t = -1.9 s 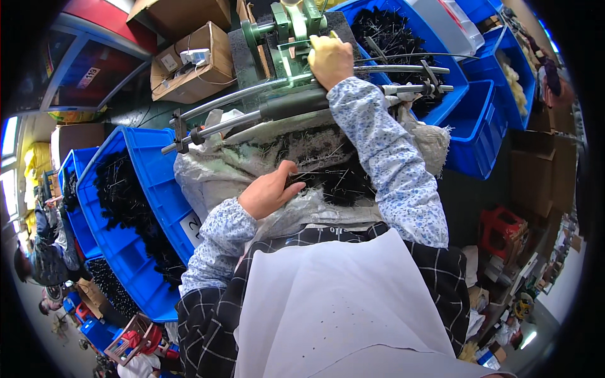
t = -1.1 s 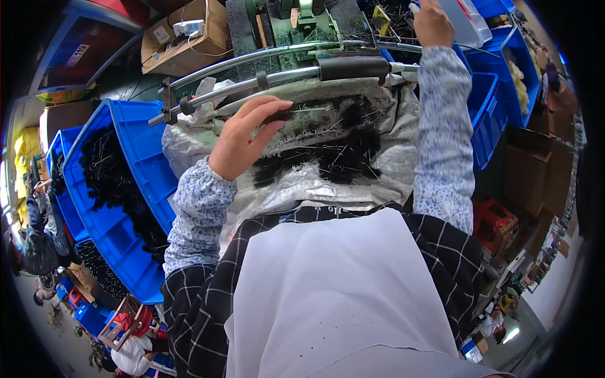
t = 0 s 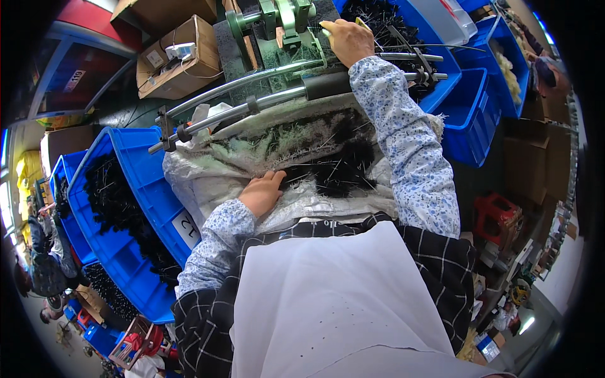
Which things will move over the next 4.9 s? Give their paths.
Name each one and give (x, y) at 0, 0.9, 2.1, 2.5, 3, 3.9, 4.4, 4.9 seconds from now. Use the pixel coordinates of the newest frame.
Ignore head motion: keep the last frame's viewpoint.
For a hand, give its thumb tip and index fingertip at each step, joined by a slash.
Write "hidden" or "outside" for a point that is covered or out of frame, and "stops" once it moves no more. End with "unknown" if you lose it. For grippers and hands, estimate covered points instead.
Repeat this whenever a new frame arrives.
black wire-stem brush: (317, 29) (287, 33) hidden hidden hidden hidden hidden hidden
black wire-stem brush: hidden (272, 155) (326, 37) (314, 29) (323, 27) (332, 24) hidden hidden
black wire-stem brush: hidden hidden hidden hidden (282, 177) (277, 149) (306, 121) (319, 28)
left hand: (281, 193)/(281, 174) (269, 165)/(271, 147) (285, 173)/(288, 157) (294, 187)/(288, 174) (277, 190)/(277, 169) (268, 160)/(275, 142) (293, 137)/(288, 115) (270, 205)/(271, 188)
right hand: (332, 31)/(322, 24) (303, 40)/(304, 27) (335, 48)/(329, 41) (331, 31)/(321, 23) (339, 35)/(341, 21) (351, 21)/(353, 19) (316, 124)/(307, 108) (334, 31)/(325, 24)

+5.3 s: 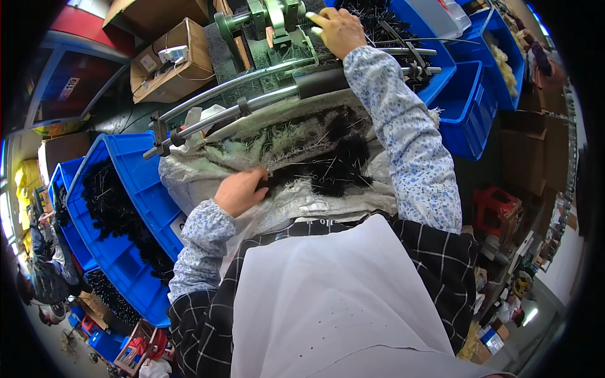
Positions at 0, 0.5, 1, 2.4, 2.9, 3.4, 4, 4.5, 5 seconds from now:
black wire-stem brush: (304, 23) (285, 31) (322, 23) hidden hidden hidden hidden hidden hidden
black wire-stem brush: (270, 180) (244, 150) (251, 132) (306, 29) (308, 28) (315, 26) (292, 30) (356, 8) hidden
black wire-stem brush: hidden hidden hidden hidden (256, 175) (256, 161) (261, 147) (264, 130) (307, 37)
left hand: (264, 190)/(261, 177) (251, 158)/(239, 143) (237, 145)/(232, 133) (268, 201)/(267, 184) (262, 180)/(260, 163) (254, 170)/(253, 155) (250, 159)/(247, 143) (254, 140)/(249, 126) (272, 170)/(271, 157)
right hand: (319, 29)/(317, 15) (299, 38)/(301, 27) (342, 21)/(342, 13) (321, 28)/(312, 21) (320, 28)/(313, 21) (332, 32)/(334, 18) (309, 35)/(310, 26) (364, 10)/(361, 8) (320, 43)/(314, 39)

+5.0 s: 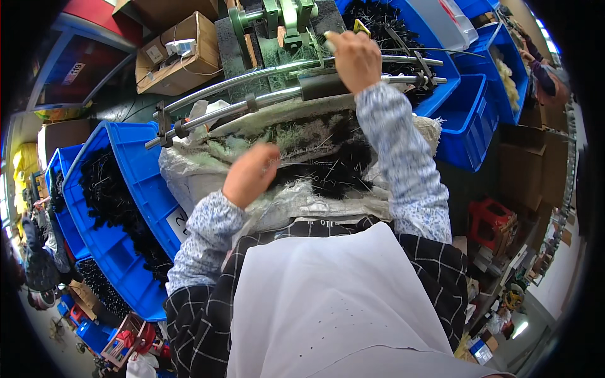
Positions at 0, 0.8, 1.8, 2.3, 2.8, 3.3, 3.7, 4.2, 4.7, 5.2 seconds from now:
black wire-stem brush: (320, 40) (312, 27) (310, 29) hidden hidden hidden hidden hidden hidden hidden
black wire-stem brush: hidden hidden (257, 179) (245, 143) (326, 38) (318, 31) (321, 26) (291, 35) hidden hidden
black wire-stem brush: hidden hidden hidden hidden hidden hidden (266, 172) (270, 148) (270, 132) (318, 102)
left hand: (274, 168)/(275, 155) (261, 193)/(265, 178) (240, 181)/(244, 179) (231, 137)/(235, 129) (272, 179)/(270, 167) (261, 196)/(263, 183) (261, 182)/(269, 162) (262, 160)/(267, 141) (261, 144)/(256, 129) (309, 119)/(304, 104)
right hand: (332, 47)/(327, 42) (326, 31)/(318, 23) (327, 36)/(329, 27) (378, 19)/(379, 15) (337, 46)/(334, 39) (332, 34)/(325, 27) (334, 34)/(336, 19) (305, 37)/(309, 34) (353, 26)/(353, 22) (329, 105)/(323, 87)

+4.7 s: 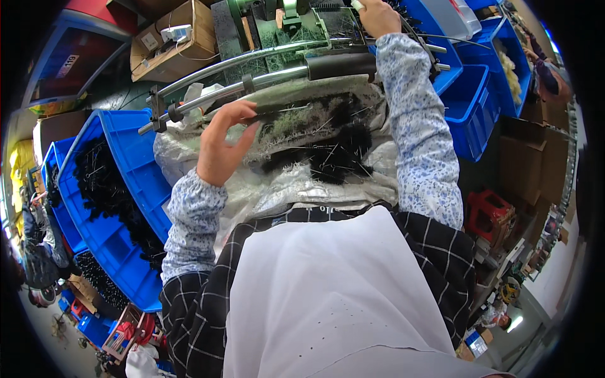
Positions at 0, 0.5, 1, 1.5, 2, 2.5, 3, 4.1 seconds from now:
black wire-stem brush: (266, 114) (316, 84) (319, 12) (318, 9) (316, 11) (305, 12) hidden hidden
black wire-stem brush: hidden hidden hidden (341, 113) (304, 125) (293, 118) (338, 99) (328, 16)
left hand: (256, 127)/(251, 112) (306, 101)/(301, 85) (343, 125)/(346, 102) (335, 128)/(342, 106) (308, 139)/(305, 117) (287, 127)/(291, 104) (325, 108)/(328, 92) (337, 126)/(336, 106)
right hand: (352, 8)/(352, 4) (327, 86)/(322, 68) (335, 15)/(328, 7) (332, 13)/(324, 5) (333, 21)/(336, 7) (322, 19)/(325, 13) (379, 1)/outside (344, 26)/(340, 19)

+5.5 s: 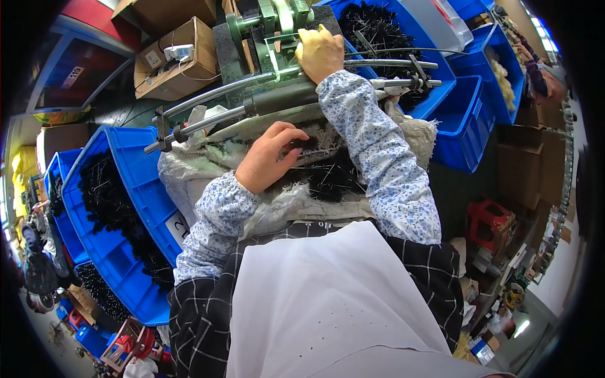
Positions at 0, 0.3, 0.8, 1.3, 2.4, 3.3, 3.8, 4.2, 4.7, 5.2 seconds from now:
black wire-stem brush: (286, 40) (323, 32) hidden hidden hidden hidden hidden hidden hidden hidden
black wire-stem brush: (302, 144) (295, 131) (348, 114) (323, 35) (321, 27) (328, 33) hidden hidden hidden hidden
black wire-stem brush: hidden hidden hidden hidden hidden (240, 175) (274, 154) (296, 134) (315, 31) (307, 29)
black wire-stem brush: hidden hidden hidden hidden hidden hidden hidden hidden (302, 156) (287, 147)
bunch of black wire-stem brushes: (334, 178) (334, 178) (334, 178) (352, 183) (296, 176) (290, 172) stops
left hand: (298, 153)/(304, 137) (288, 141)/(292, 125) (335, 125)/(337, 112) (349, 197)/(368, 172) (290, 183)/(294, 162) (235, 177)/(228, 148) (261, 140)/(268, 123) (276, 127)/(284, 111) (304, 162)/(303, 148) (297, 155)/(293, 136)
right hand: (302, 44)/(304, 34) (342, 34)/(344, 27) (366, 86)/(365, 72) (338, 40)/(333, 34) (332, 39)/(336, 22) (341, 39)/(342, 30) (353, 71)/(348, 45) (306, 130)/(290, 114) (329, 34)/(322, 29) (321, 34)/(313, 26)

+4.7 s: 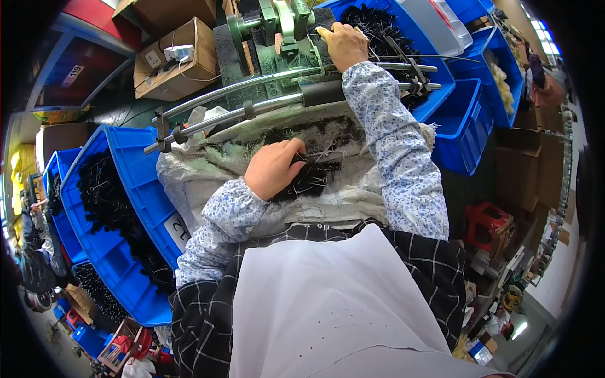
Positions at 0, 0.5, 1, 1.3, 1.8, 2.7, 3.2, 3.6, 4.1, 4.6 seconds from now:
black wire-stem brush: (313, 33) (306, 32) (309, 38) (286, 42) (324, 32) hidden hidden hidden hidden hidden
black wire-stem brush: (301, 158) (286, 150) (272, 140) (273, 135) (290, 126) (316, 38) (318, 30) (298, 41) (325, 39) hidden
black wire-stem brush: hidden hidden hidden hidden hidden (282, 142) (274, 137) (263, 127) (262, 120) (295, 101)
left hand: (302, 165)/(301, 150) (296, 158)/(291, 138) (277, 150)/(268, 130) (276, 146)/(267, 127) (273, 135)/(273, 119) (274, 151)/(283, 134) (279, 149)/(279, 128) (269, 140)/(263, 118) (250, 131)/(251, 113) (285, 114)/(281, 98)
right hand: (327, 37)/(320, 31) (319, 37)/(312, 28) (324, 47)/(327, 34) (300, 49)/(302, 37) (349, 32)/(348, 31) (328, 41)/(324, 32) (330, 42)/(331, 29) (311, 47)/(313, 35) (337, 42)/(338, 32) (345, 54)/(344, 40)

